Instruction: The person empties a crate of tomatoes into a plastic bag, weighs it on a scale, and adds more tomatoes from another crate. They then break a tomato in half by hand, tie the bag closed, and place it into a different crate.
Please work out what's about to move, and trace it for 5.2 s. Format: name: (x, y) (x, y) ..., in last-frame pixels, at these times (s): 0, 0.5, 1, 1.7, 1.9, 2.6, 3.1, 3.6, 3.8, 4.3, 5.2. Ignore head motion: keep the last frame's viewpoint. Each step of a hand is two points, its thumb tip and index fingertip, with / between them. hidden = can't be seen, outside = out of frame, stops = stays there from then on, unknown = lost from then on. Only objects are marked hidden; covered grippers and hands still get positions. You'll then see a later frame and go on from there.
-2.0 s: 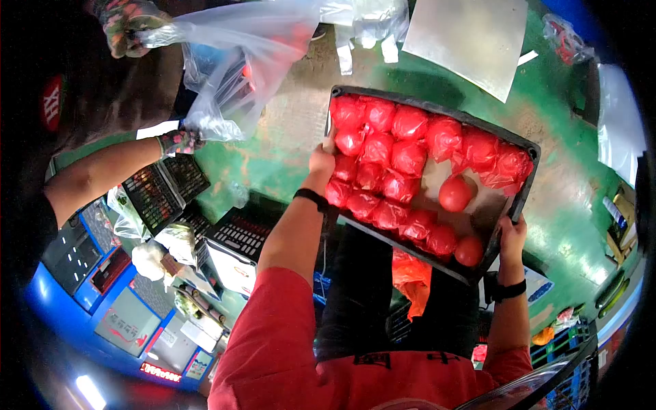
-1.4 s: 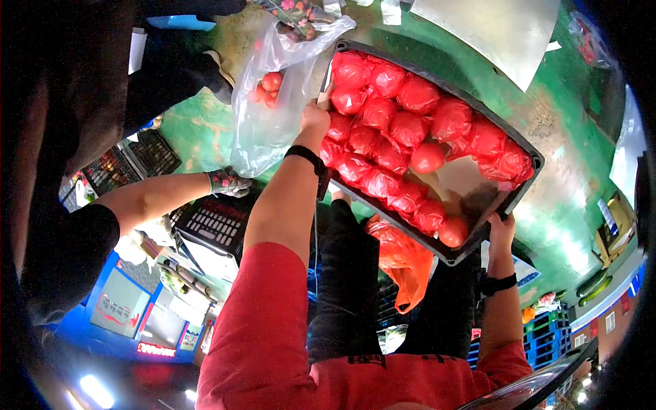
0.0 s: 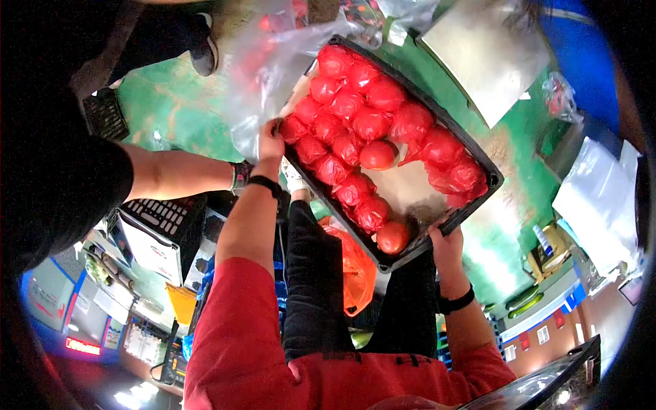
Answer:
black plastic tomato crate: (387, 154) (350, 138) (299, 134) (329, 126) (338, 131) (362, 130) (365, 129) (364, 120) stops
bunch of red-wrapped tomatoes: (364, 123) (318, 103) (285, 71) (262, 74) (278, 79) (288, 73) (288, 80) (285, 80) (284, 77) (289, 66) (274, 53)
brown cardboard sheet: (400, 179) (353, 150) (270, 108) (317, 97) (320, 99) (341, 94) (340, 96) (343, 96) (348, 102) (349, 106) (352, 107)
loose red tomato: (378, 156) (320, 119) (281, 89) hidden hidden hidden hidden hidden hidden hidden hidden
loose red tomato: (393, 237) (333, 211) (239, 166) (288, 132) (265, 95) hidden hidden hidden hidden hidden hidden
left hand: (276, 130)/(270, 113) (260, 106)/(227, 91) (269, 115)/(269, 94) (269, 141)/(276, 107) (252, 100)/(254, 76) (305, 100)/(318, 83) (286, 72)/(291, 62) (257, 53)/(261, 50) (298, 115)/(300, 112) (290, 146)/(304, 134) (297, 86)/(318, 73)
right hand: (433, 224)/(437, 219) (369, 189)/(383, 186) (260, 124)/(285, 124) (291, 148)/(311, 145) (299, 150)/(319, 152) (321, 177)/(339, 170) (321, 180)/(338, 168) (325, 182)/(345, 173) (332, 186)/(348, 175) (338, 193)/(351, 174) (343, 197)/(356, 176)

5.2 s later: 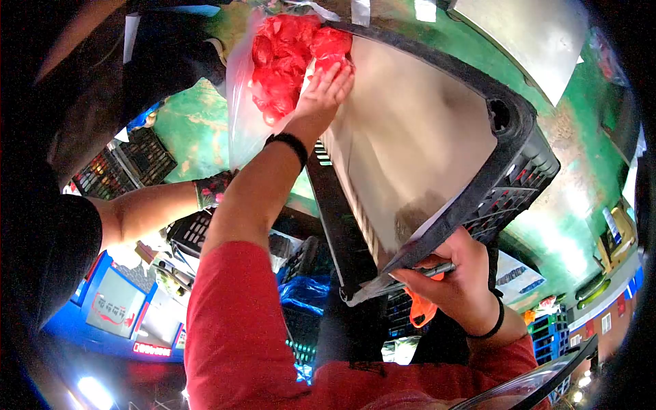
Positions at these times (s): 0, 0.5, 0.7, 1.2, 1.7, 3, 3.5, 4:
black plastic tomato crate: (425, 159) (428, 157) (433, 159) (491, 170) (493, 163) (376, 47) stops
bunch of red-wrapped tomatoes: (292, 64) (303, 45) (291, 54) hidden hidden hidden hidden hidden
brown cardboard sheet: (405, 135) (408, 134) (418, 138) (450, 158) (474, 163) (316, 356) (198, 363) hidden
left hand: (332, 96)/(352, 75) (275, 74)/(267, 64) (345, 62)/(353, 51) (339, 98)/(341, 85) (433, 145)/(410, 113) (267, 398)/(247, 388) (193, 379)/(188, 369) unknown
right hand: (402, 270)/(419, 240) (409, 275)/(426, 241) (414, 279)/(433, 247) (489, 257)/(496, 252) (517, 202)/(516, 202) (570, 268)/(571, 263) (563, 312)/(562, 311) (553, 324)/(555, 322)

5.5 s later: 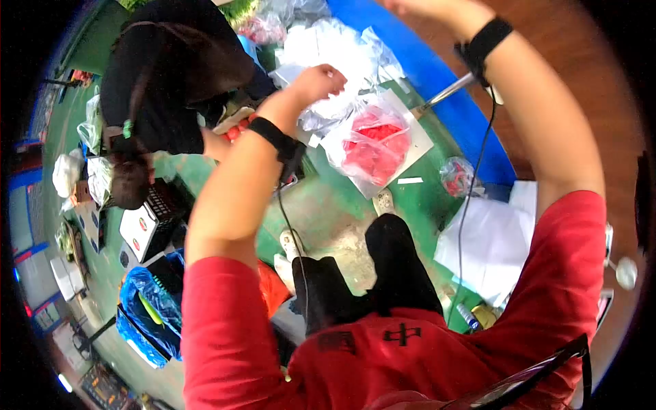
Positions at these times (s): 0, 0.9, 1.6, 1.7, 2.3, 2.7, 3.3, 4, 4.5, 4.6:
clear plastic bag of tomatoes: (373, 141) (381, 130) (377, 146) stops
yellow-green tomato: (248, 155) (248, 155) (248, 155) (248, 155) (248, 155) (248, 155) (248, 155) (213, 191) (228, 214) (228, 214)
orange tomato: (236, 160) (236, 160) (236, 160) (236, 160) (236, 160) (236, 160) (236, 161) (192, 209) (214, 205) (214, 205)
left hand: (347, 87)/(346, 88) (381, 144)/(384, 144) (356, 168)/(354, 165) (358, 166)/(354, 162) (357, 162)/(349, 162) (291, 181)/(284, 178) (239, 161)/(232, 155) (201, 204)/(187, 202) (250, 187)/(244, 180) (251, 186)/(244, 180)
right hand: (385, 12)/(385, 7) (410, 100)/(407, 102) (419, 130)/(416, 130) (418, 131)/(416, 130) (419, 130)/(420, 118) (355, 169)/(352, 161) (261, 168)/(259, 157) (215, 189)/(217, 175) (257, 182)/(259, 169) (257, 182)/(259, 168)

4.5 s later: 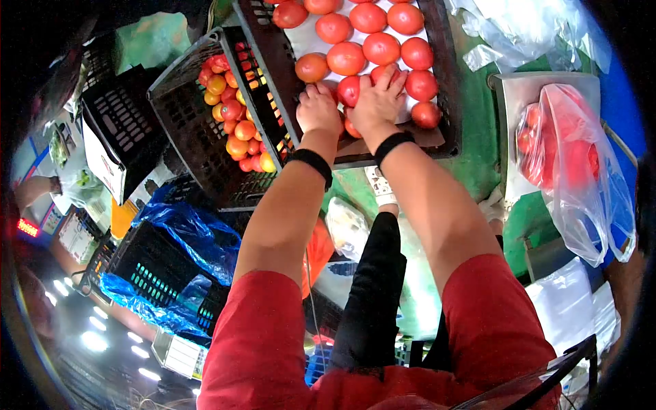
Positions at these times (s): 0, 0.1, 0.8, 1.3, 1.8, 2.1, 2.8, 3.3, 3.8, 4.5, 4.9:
clear plastic bag of tomatoes: (569, 154) (569, 154) (569, 154) (568, 158) (586, 166) (570, 157) (570, 162) (569, 162) (570, 161) (565, 160) (562, 162)
bunch of red-wrapped tomatoes: (566, 152) (566, 152) (566, 152) (566, 152) (587, 168) (572, 159) (570, 167) (570, 165) (571, 161) (563, 161) (561, 161)
handful of three red tomatoes: (367, 94) (367, 92) (562, 294) (608, 281) (628, 246) hidden hidden hidden hidden hidden hidden
left hand: (332, 105)/(320, 85) (333, 104)/(320, 86) (543, 350)/(579, 324) (595, 270)/(600, 245) (610, 317)/(624, 285) (589, 284)/(597, 257) (584, 264)/(590, 227) (588, 265)/(591, 218) (593, 259)/(597, 214) (581, 249)/(568, 215) (566, 245)/(559, 211)
right hand: (354, 104)/(368, 75) (354, 102)/(369, 73) (586, 276)/(564, 259) (625, 276)/(619, 261) unknown

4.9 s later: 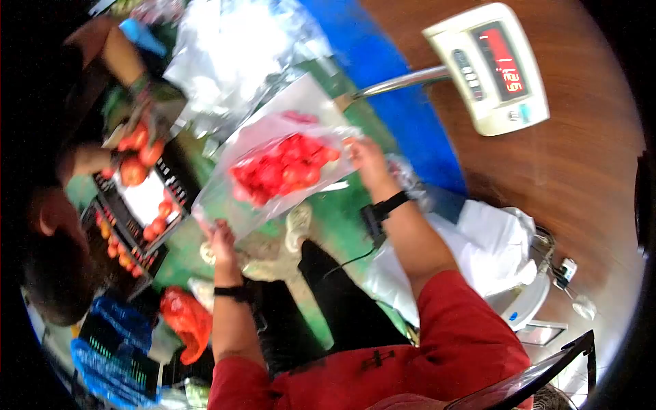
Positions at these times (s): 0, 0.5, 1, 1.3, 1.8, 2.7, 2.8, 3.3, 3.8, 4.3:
left hand: (222, 223)/(204, 210) (224, 220)/(196, 202) (229, 221)/(201, 200) (253, 217)/(220, 173) (212, 219)/(199, 208) (228, 215)/(226, 202) (232, 216)/(228, 203) (230, 218)/(230, 208) (234, 218)/(232, 208) (239, 215)/(224, 211)
right hand: (352, 142)/(345, 140) (351, 130)/(344, 135) (351, 137)/(344, 141) (371, 143)/(361, 140) (349, 132)/(344, 131) (343, 148)/(341, 145) (342, 150)/(341, 147) (340, 151)/(341, 147) (341, 156)/(342, 151) (344, 163)/(353, 151)

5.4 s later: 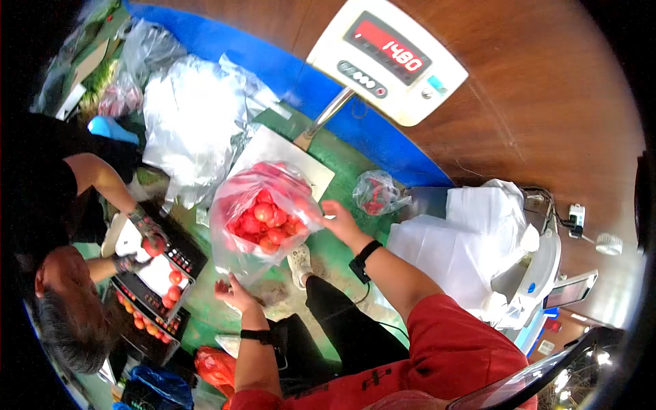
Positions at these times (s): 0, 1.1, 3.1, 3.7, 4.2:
empty clear plastic bag: (451, 261) (451, 261) (230, 300) (205, 320) (213, 285)
left hand: (231, 272)/(219, 276) (457, 306)/(452, 303) (247, 335)/(244, 335) (161, 365)/(159, 367) (300, 258)/(281, 244)
right hand: (318, 218)/(323, 203) (453, 363)/(450, 359) (283, 271)/(287, 257) (274, 244)/(275, 223) (305, 241)/(306, 240)

